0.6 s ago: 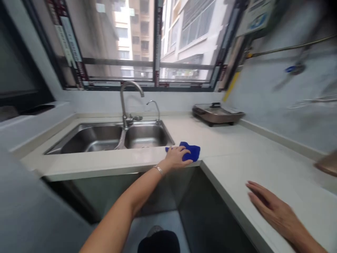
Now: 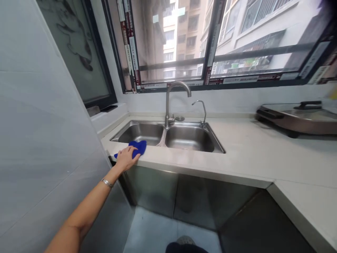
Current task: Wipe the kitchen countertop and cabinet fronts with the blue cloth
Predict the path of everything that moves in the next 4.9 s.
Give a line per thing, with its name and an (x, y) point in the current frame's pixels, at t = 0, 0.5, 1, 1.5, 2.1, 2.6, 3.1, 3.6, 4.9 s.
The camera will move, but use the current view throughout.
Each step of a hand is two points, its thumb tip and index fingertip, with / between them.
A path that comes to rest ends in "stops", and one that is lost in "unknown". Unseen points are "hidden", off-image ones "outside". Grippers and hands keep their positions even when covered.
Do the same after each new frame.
blue cloth: (134, 149) (110, 142) (110, 142) (170, 152) (239, 159) (265, 152) (263, 155) (224, 161) (286, 161)
left hand: (138, 154)/(137, 150) (121, 143)/(116, 142) (125, 141)/(119, 141) (176, 159)/(175, 152) (244, 172)/(247, 166) (280, 163)/(280, 158) (274, 166)/(273, 160) (229, 167)/(236, 160) (314, 162)/(304, 160)

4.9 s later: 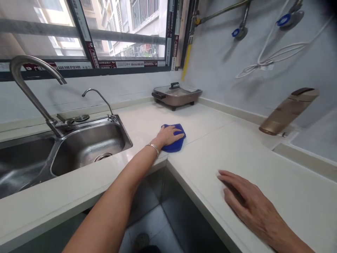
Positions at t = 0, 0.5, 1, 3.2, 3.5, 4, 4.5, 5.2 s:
blue cloth: (173, 138) (148, 124) (134, 122) (130, 132) (134, 145) (214, 162) (212, 170) (231, 184)
left hand: (184, 133)/(181, 132) (155, 119)/(153, 119) (142, 116)/(134, 116) (135, 127)/(129, 127) (143, 144)/(136, 140) (224, 174)/(219, 139) (131, 149)/(133, 154) (122, 154)/(128, 158)

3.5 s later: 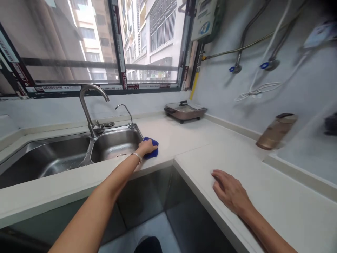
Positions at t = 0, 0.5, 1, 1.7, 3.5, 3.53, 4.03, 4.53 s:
blue cloth: (150, 148) (211, 163) (208, 168) (223, 180) (241, 188) (241, 189) (309, 197) (297, 209)
left hand: (157, 147)/(151, 144) (216, 171)/(214, 147) (150, 148)/(150, 153) (143, 151)/(146, 156) unknown
right hand: (217, 182)/(212, 176) (234, 177)/(231, 165) (214, 181)/(212, 164) (215, 182)/(225, 178) (243, 198)/(241, 185) (248, 200)/(244, 187) (327, 163)/outside (313, 173)/(326, 187)

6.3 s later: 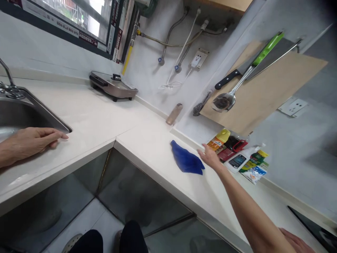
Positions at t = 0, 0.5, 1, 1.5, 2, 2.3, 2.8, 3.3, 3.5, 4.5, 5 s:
blue cloth: (187, 159) (201, 172) (193, 182) (140, 146) (175, 173) (156, 168) (105, 149) (21, 197) outside outside outside
right hand: (197, 150)/(198, 146) (189, 169)/(187, 160) (179, 180)/(174, 168) (122, 145)/(121, 137) (154, 172)/(158, 161) (156, 161)/(152, 159) (106, 149)/(111, 143) outside unknown

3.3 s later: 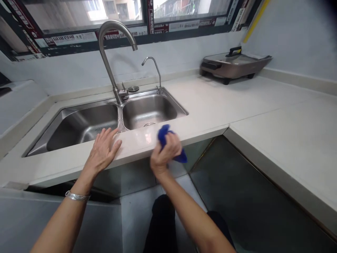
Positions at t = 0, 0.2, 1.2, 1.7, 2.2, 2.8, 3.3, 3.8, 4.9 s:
blue cloth: (170, 143) (135, 156) (155, 152) (163, 140) outside hidden hidden hidden hidden
left hand: (119, 142)/(118, 131) (106, 138)/(112, 128) (128, 211)/(143, 213) (132, 202)/(142, 202) unknown
right hand: (158, 145)/(162, 135) (117, 160)/(117, 149) (142, 160)/(135, 148) (162, 137)/(159, 126) outside unknown

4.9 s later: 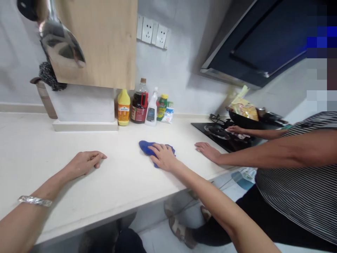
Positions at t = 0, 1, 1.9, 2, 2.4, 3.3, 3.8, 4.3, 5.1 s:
blue cloth: (156, 150) (170, 130) (167, 156) (169, 163) (165, 145) (113, 152) (119, 156) (116, 152) (73, 155)
left hand: (104, 155)/(104, 159) (118, 170)/(119, 177) (118, 167)/(119, 171) (116, 165)/(118, 169) (105, 160)/(107, 165) (105, 155)/(111, 147) (113, 153)/(115, 148) (100, 135)/(96, 138) (100, 157)/(95, 148)
right hand: (151, 156)/(149, 147) (163, 130)/(165, 128) (164, 164)/(163, 153) (165, 171)/(163, 158) (159, 149)/(161, 143) (109, 155)/(109, 148) (143, 145)/(139, 145) (139, 146)/(136, 145) (140, 147)/(137, 147)

